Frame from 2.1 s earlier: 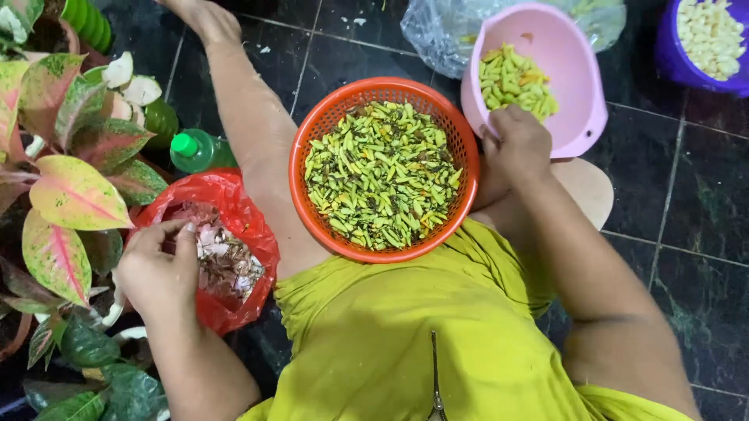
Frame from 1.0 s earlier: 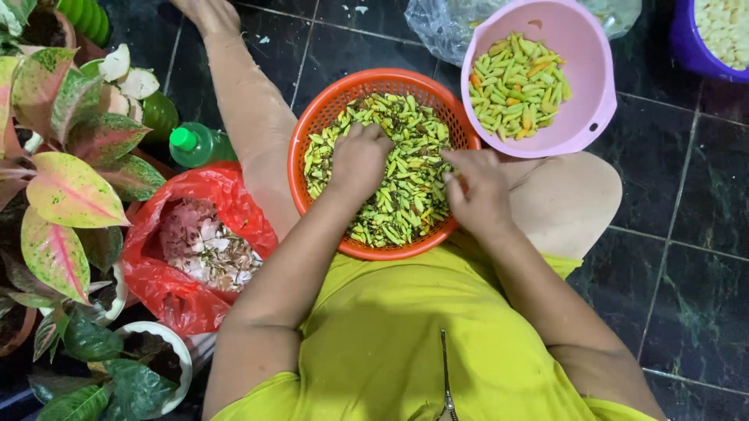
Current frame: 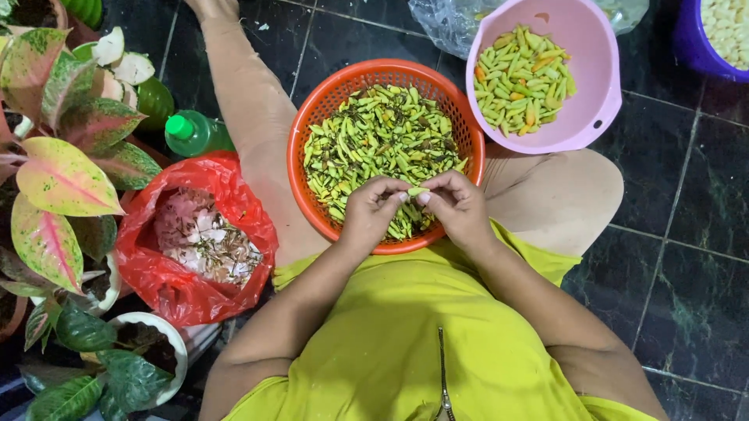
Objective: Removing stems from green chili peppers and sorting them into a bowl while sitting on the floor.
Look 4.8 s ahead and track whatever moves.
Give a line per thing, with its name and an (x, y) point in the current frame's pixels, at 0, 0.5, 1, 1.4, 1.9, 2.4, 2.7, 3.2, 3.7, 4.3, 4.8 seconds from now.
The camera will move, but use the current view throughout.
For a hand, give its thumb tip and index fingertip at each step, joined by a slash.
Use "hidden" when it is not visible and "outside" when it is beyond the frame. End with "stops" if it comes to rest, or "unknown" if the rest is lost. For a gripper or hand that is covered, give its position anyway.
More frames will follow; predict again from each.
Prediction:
green chili pepper: hidden hidden hidden (408, 156) (401, 177) (466, 155) hidden hidden hidden hidden hidden
green chili pepper: hidden hidden hidden hidden hidden hidden hidden (403, 174) (395, 199) hidden hidden
left hand: (405, 193)/(408, 186) (394, 196)/(397, 192) (336, 192)/(330, 194) (347, 194)/(345, 196) (395, 193)/(395, 189) (363, 180)/(374, 177) (354, 176)/(363, 178) (371, 178)/(378, 176) (392, 189)/(388, 194) (354, 190)/(365, 183) (324, 175)/(332, 172)
right hand: (422, 193)/(423, 184) (428, 182)/(421, 180) (387, 153)/(383, 143) (412, 164)/(399, 157) (401, 183)/(401, 175) (469, 125)/(458, 119) (409, 130)/(419, 124) (405, 178)/(407, 171) (397, 201)/(400, 200) (504, 86)/(499, 69) (372, 192)/(360, 170)

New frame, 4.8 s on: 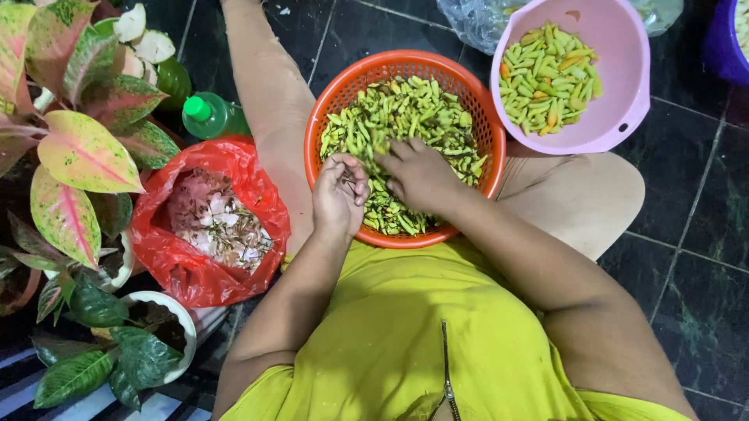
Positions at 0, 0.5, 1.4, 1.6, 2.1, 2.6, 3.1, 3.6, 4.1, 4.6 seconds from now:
orange chili pepper: hidden (437, 157) (411, 184) (419, 185) (426, 182) (434, 178) (438, 183) hidden hidden hidden
green chili pepper: hidden hidden hidden hidden hidden hidden hidden hidden (416, 164) (416, 179)
left hand: (343, 164)/(351, 161) (355, 163)/(364, 149) (406, 177)/(407, 177) (390, 166)/(392, 173) (365, 171)/(374, 168) (389, 177)/(389, 166) (398, 187)/(401, 183) (367, 168)/(373, 174) (373, 168)/(379, 169) (401, 180)/(403, 173)
right hand: (389, 183)/(377, 161) (448, 176)/(445, 167) (418, 186)/(417, 186) (421, 186)/(424, 193) (409, 188)/(407, 184) (414, 186)/(408, 178) (417, 185)/(410, 186) (430, 152)/(425, 158) (420, 169)/(421, 160) (416, 183)/(420, 172)

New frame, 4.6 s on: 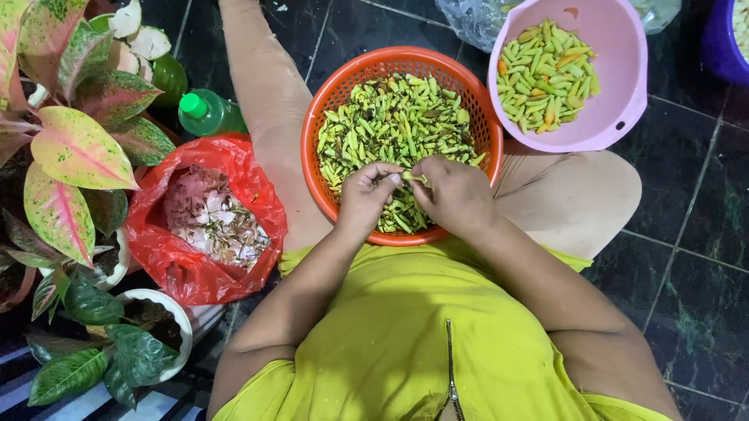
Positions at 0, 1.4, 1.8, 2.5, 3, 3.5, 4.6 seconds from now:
green chili pepper: hidden (450, 174) (435, 189) (433, 183) (488, 150) hidden hidden
left hand: (397, 177)/(400, 170) (401, 178)/(410, 179) (420, 195)/(421, 185) (414, 196)/(419, 192) (389, 179)/(393, 178) (367, 159)/(369, 172) (410, 182)/(413, 182)
right hand: (413, 181)/(416, 169) (446, 185)/(443, 167) (431, 194)/(433, 180) (429, 188)/(428, 189) (479, 153)/(481, 150) (431, 148)/(426, 140) (415, 176)/(414, 168)

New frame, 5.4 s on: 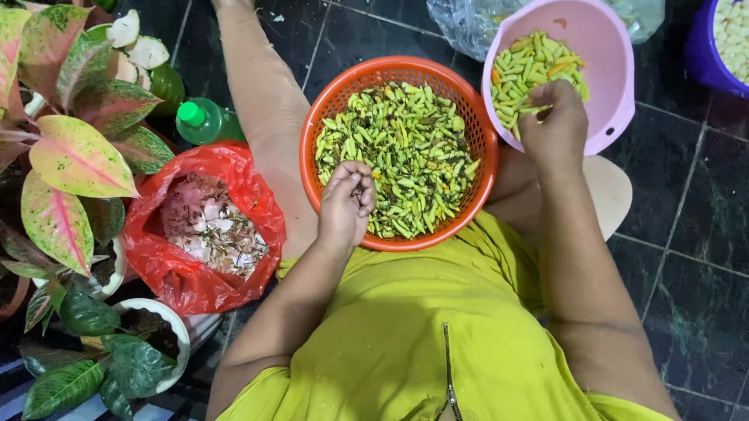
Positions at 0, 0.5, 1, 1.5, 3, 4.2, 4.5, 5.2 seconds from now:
yellow-green chili pepper: hidden hidden hidden hidden hidden (396, 178) (409, 182) (429, 180)
left hand: (359, 174)/(365, 169) (356, 173)/(365, 170) (399, 179)/(395, 171) (369, 171)/(383, 182) (408, 190)/(410, 180) (393, 192)/(395, 186) (406, 188)/(407, 185) (411, 199)/(413, 195)
right hand: (529, 115)/(536, 96) (399, 139)/(396, 126) (407, 183)/(405, 177) (519, 127)/(511, 111) (432, 172)/(430, 170) (414, 193)/(417, 196) (410, 202)/(412, 198) (420, 184)/(420, 177)

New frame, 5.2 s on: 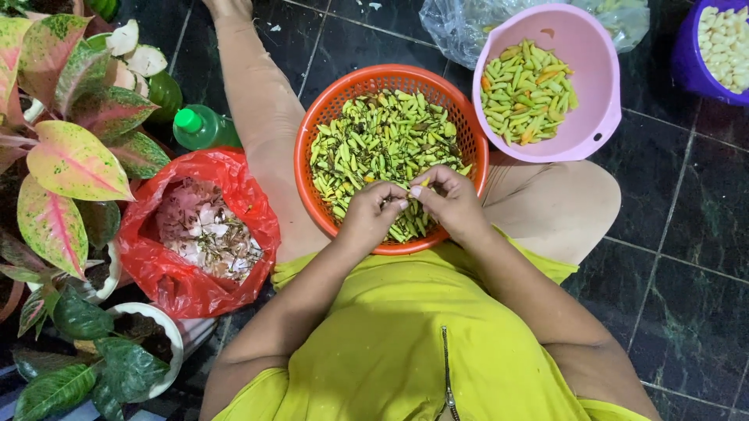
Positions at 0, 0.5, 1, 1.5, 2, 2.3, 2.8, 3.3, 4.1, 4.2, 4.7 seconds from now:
yellow-green chili pepper: (421, 184) (415, 202) hidden hidden hidden hidden hidden hidden hidden hidden hidden
green chili pepper: hidden hidden hidden hidden hidden hidden hidden (367, 162) (386, 181) (386, 186) (400, 189)
left hand: (404, 202)/(406, 198) (406, 207)/(409, 204) (203, 211)/(212, 224) (227, 218)/(230, 207) (232, 216)/(229, 217) (233, 220)/(226, 218) (198, 215)/(200, 213) (200, 209)/(190, 193) (375, 179)/(376, 178) (373, 184)/(373, 184) (388, 191)/(380, 189)
right hand: (413, 187)/(413, 180) (413, 185)/(414, 191) (547, 102)/(565, 69) (408, 165)/(402, 156) (366, 211)/(355, 193) (424, 200)/(407, 188) (360, 164)/(371, 158) (366, 167)/(369, 159) (391, 186)/(393, 180) (387, 192)/(393, 184) (406, 184)/(394, 183)

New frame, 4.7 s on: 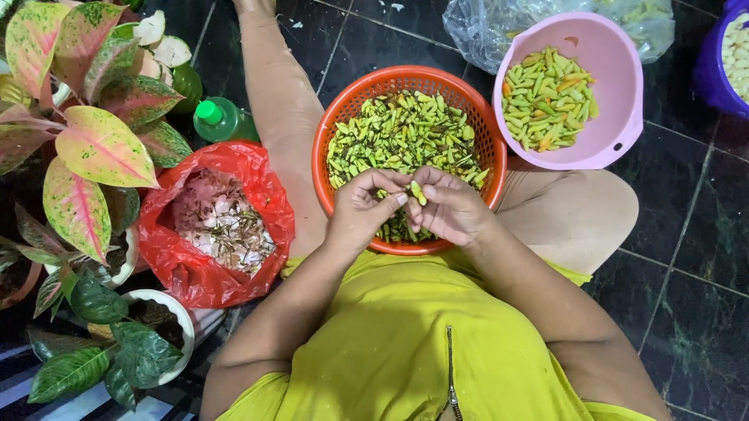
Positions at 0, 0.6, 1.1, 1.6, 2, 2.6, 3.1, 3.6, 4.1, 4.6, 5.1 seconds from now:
green chili pepper: (418, 193) (460, 157) hidden hidden hidden hidden hidden hidden hidden hidden hidden
green chili pepper: hidden hidden hidden hidden (394, 168) (420, 184) (420, 194) (426, 198) (426, 195) (423, 201) (427, 195)
left hand: (407, 195)/(399, 193) (265, 190)/(268, 181) (227, 204)/(213, 201) (271, 199)/(267, 193) (330, 195)/(329, 181) (399, 176)/(407, 174) (398, 186)/(403, 183) (413, 203)/(413, 191) (408, 194)/(415, 188) (409, 203)/(416, 196) (413, 198)/(409, 190)
right hand: (424, 189)/(412, 187) (472, 157)/(460, 160) (473, 126)/(466, 115) (362, 177)/(373, 166) (393, 183)/(400, 170) (430, 192)/(440, 181) (431, 195)/(436, 184) (424, 207)/(427, 193) (426, 205)/(428, 189) (425, 209)/(425, 196) (426, 206)/(429, 190)

